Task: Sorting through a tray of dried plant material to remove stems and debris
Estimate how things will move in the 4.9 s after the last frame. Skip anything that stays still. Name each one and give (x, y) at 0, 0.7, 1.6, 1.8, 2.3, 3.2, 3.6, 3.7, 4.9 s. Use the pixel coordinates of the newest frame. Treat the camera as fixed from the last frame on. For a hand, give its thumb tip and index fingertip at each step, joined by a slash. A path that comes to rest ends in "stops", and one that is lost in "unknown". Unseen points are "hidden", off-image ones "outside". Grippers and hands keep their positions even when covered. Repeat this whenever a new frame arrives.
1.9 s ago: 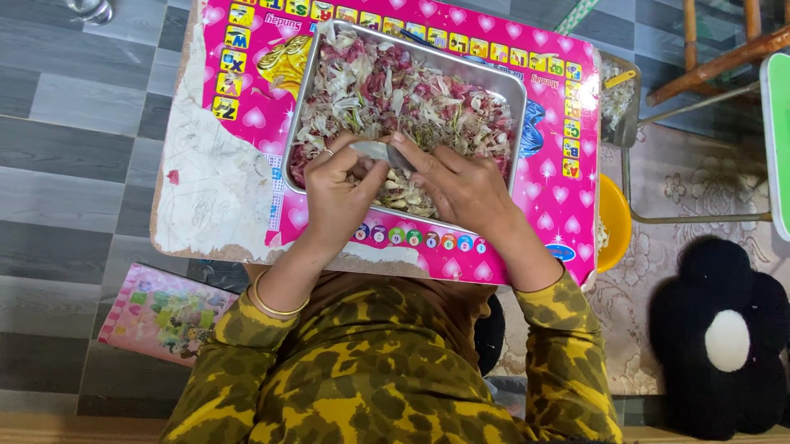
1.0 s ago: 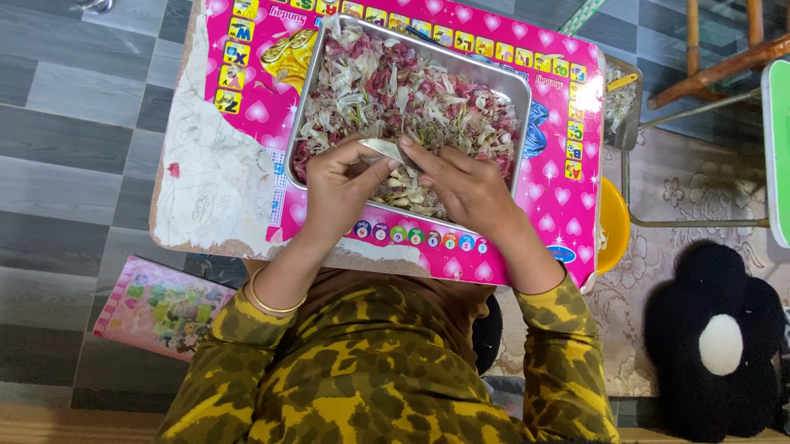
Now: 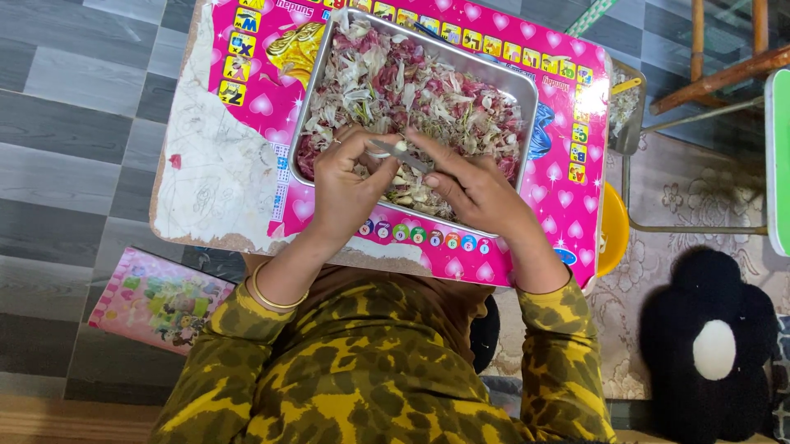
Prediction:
small knife with yellow handle: (427, 169) (465, 146) (467, 120) (443, 162) (453, 160) (438, 151) (475, 143) (463, 165) (448, 171)
pale sprouted garlic clove: (400, 147) (403, 146) (415, 151) (406, 151) (410, 144) (414, 148) (400, 145) (398, 142) (423, 147)
left hand: (399, 152)/(397, 140) (410, 157)/(405, 139) (418, 162)/(419, 150) (409, 156)/(406, 150) (411, 155)/(410, 147) (410, 155)/(413, 143) (401, 151)/(396, 136) (399, 152)/(390, 136) (419, 155)/(416, 172)
right hand: (424, 177)/(403, 127) (463, 152)/(447, 121) (468, 133)/(460, 91) (441, 173)/(436, 119) (444, 169)/(441, 108) (443, 164)/(430, 122) (485, 144)/(460, 111) (473, 167)/(438, 138) (446, 172)/(433, 162)

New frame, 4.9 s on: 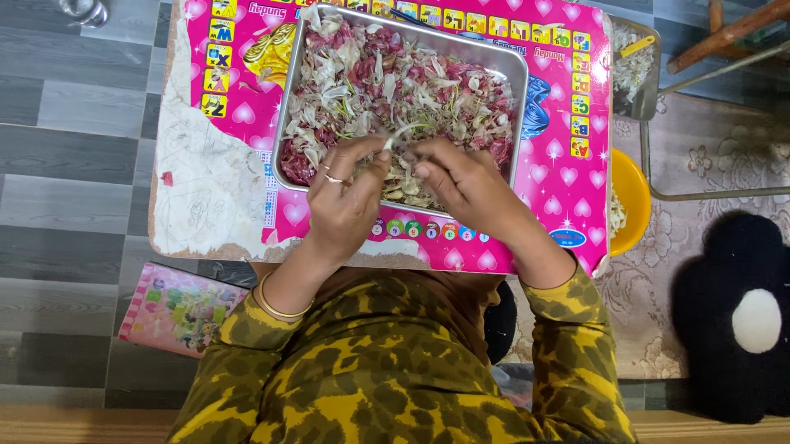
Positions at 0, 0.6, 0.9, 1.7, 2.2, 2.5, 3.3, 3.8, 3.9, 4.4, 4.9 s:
small knife with yellow handle: (422, 164) (428, 169) (433, 168) (429, 173) (428, 169) (429, 165) (422, 169) (415, 203) (402, 197) (387, 178) (395, 164)
pale sprouted garlic clove: (390, 143) (397, 159) (402, 160) (382, 159) (388, 158) (388, 155) (389, 166) (367, 140) (360, 138) (378, 151) (379, 144)
left hand: (387, 152)/(387, 170) (394, 162)/(395, 176) (398, 168)/(403, 175) (378, 166)/(368, 156) (382, 167)/(372, 159) (380, 163)/(373, 157) (391, 174)/(380, 159) (365, 152)/(351, 144) (357, 154)/(346, 144) (364, 172)/(348, 157) (368, 161)/(359, 142)
right hand: (419, 165)/(406, 157) (433, 179)/(405, 142) (441, 180)/(415, 150) (430, 180)/(402, 144) (431, 179)/(405, 151) (437, 176)/(410, 140) (432, 177)/(406, 148) (415, 210)/(387, 162) (413, 204)/(390, 154) (390, 191)/(373, 148) (405, 178)/(372, 154)

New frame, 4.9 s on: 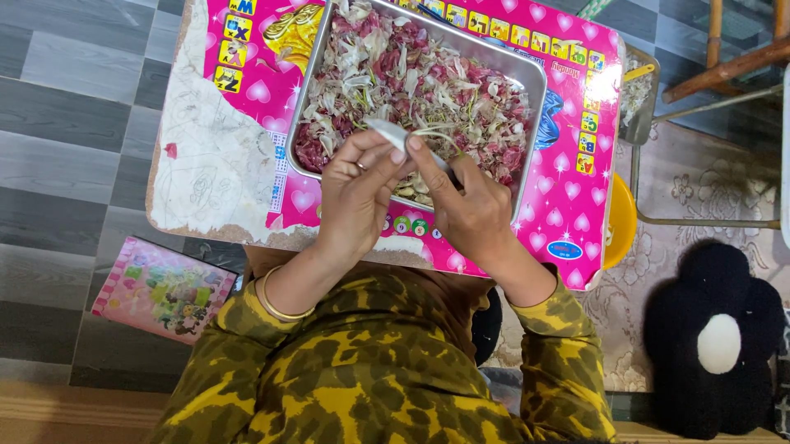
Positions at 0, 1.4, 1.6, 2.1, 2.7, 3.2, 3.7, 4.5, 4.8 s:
small knife with yellow handle: (430, 159) (472, 145) (441, 166) (453, 158) (481, 146) (467, 156) (461, 165) (451, 169) (477, 145)
pale sprouted garlic clove: (413, 137) (407, 123) (425, 132) (422, 145) (429, 149) (430, 146) (420, 152) (419, 153) (425, 148)
left hand: (401, 153)/(393, 133) (392, 139)/(404, 120) (403, 145)/(416, 124) (410, 158)/(419, 147) (415, 157)/(420, 149) (416, 154)/(418, 138) (407, 150)/(420, 143) (415, 166)/(420, 157) (411, 166)/(420, 158)
right hand: (436, 174)/(410, 147) (470, 154)/(479, 106) (447, 173)/(437, 120) (454, 169)/(442, 120) (489, 155)/(480, 117) (476, 159)/(457, 126) (471, 173)/(446, 133) (460, 178)/(436, 145) (488, 159)/(474, 118)

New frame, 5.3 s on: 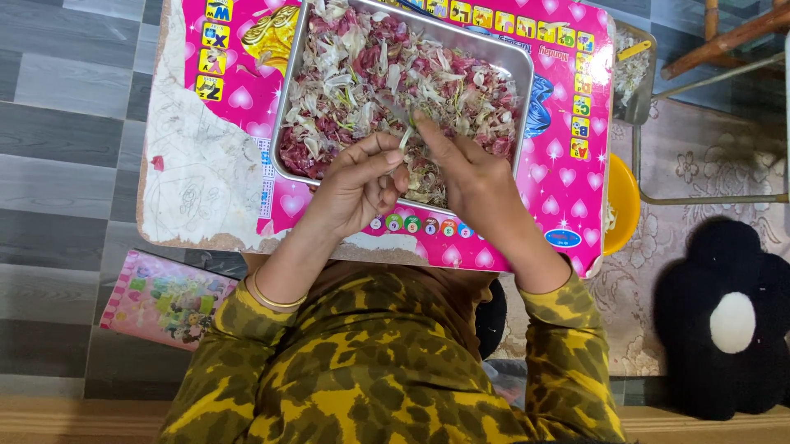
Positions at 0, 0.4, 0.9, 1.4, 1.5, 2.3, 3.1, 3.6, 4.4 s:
small knife with yellow handle: (428, 141) (462, 130) (463, 150) (451, 160) (477, 142) (439, 164) (442, 164) (435, 146) (439, 164)
pale sprouted garlic clove: (405, 138) (409, 146) (404, 148) (413, 150) (407, 149) (413, 146) (406, 155) (407, 151) (401, 150)
left hand: (394, 157)/(401, 150) (399, 160)/(409, 150) (391, 151)/(409, 145) (410, 165)/(417, 148) (405, 162)/(410, 145) (405, 156)/(411, 145) (416, 160)/(412, 144) (404, 150)/(406, 150) (404, 150)/(404, 144)
right hand: (442, 154)/(417, 122) (458, 142)/(460, 132) (458, 154)/(450, 102) (450, 170)/(428, 128) (481, 145)/(468, 97) (444, 172)/(426, 134) (438, 173)/(433, 108) (442, 169)/(428, 130) (442, 175)/(436, 118)

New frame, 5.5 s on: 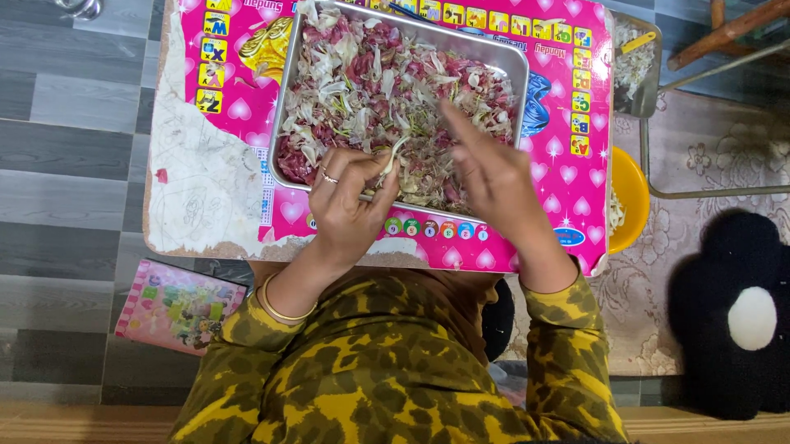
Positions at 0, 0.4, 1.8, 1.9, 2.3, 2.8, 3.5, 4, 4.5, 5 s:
small knife with yellow handle: (459, 141) (462, 143) (441, 152) (436, 165) (437, 157) (460, 134) (426, 163) (441, 142) (409, 155) (439, 152)
pale sprouted garlic clove: (390, 162) (381, 156) (380, 163) (378, 163) (392, 140) (387, 132) (399, 154) (393, 148) stops
left hand: (390, 162)/(390, 162) (381, 160)/(382, 151) (371, 125)/(400, 122) (363, 122)/(398, 121) (362, 122)/(400, 113) (390, 144)/(392, 128) (404, 165)/(400, 154) (401, 157)/(392, 154) stops
right hand: (454, 153)/(446, 104) (467, 150)/(453, 107) (441, 152)/(410, 119) (436, 173)/(408, 143) (439, 163)/(414, 128) (468, 142)/(450, 89) (424, 173)/(399, 130) (440, 153)/(423, 113) (423, 170)/(398, 142) (439, 163)/(438, 116)

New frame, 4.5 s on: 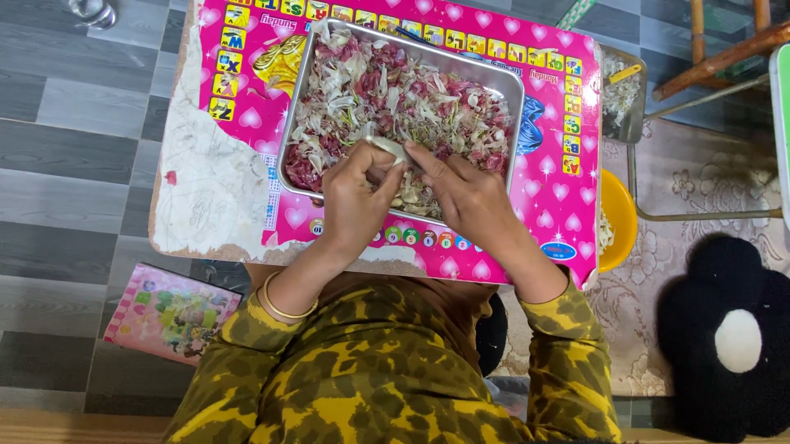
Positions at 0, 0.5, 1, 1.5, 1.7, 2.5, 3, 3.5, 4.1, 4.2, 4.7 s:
small knife with yellow handle: (417, 164) (444, 163) (428, 169) (444, 169) (422, 172) (451, 145) (420, 172) (460, 132) (417, 170) (434, 148) (420, 179)
left hand: (403, 165)/(393, 166) (403, 168)/(395, 163) (413, 173)/(404, 166) (402, 169)/(401, 149) (405, 173)/(407, 151) (411, 180)/(410, 163) (409, 178)/(406, 174) (402, 173)/(404, 159) (401, 174)/(408, 166) (404, 176)/(411, 164) (396, 174)/(398, 153)
right hand: (429, 179)/(407, 151) (444, 172)/(445, 130) (433, 178)/(412, 148) (445, 184)/(433, 137) (430, 185)/(408, 151) (452, 156)/(441, 120) (430, 186)/(407, 157) (457, 149)/(454, 128) (429, 183)/(410, 158) (439, 168)/(428, 139) (428, 192)/(408, 162)

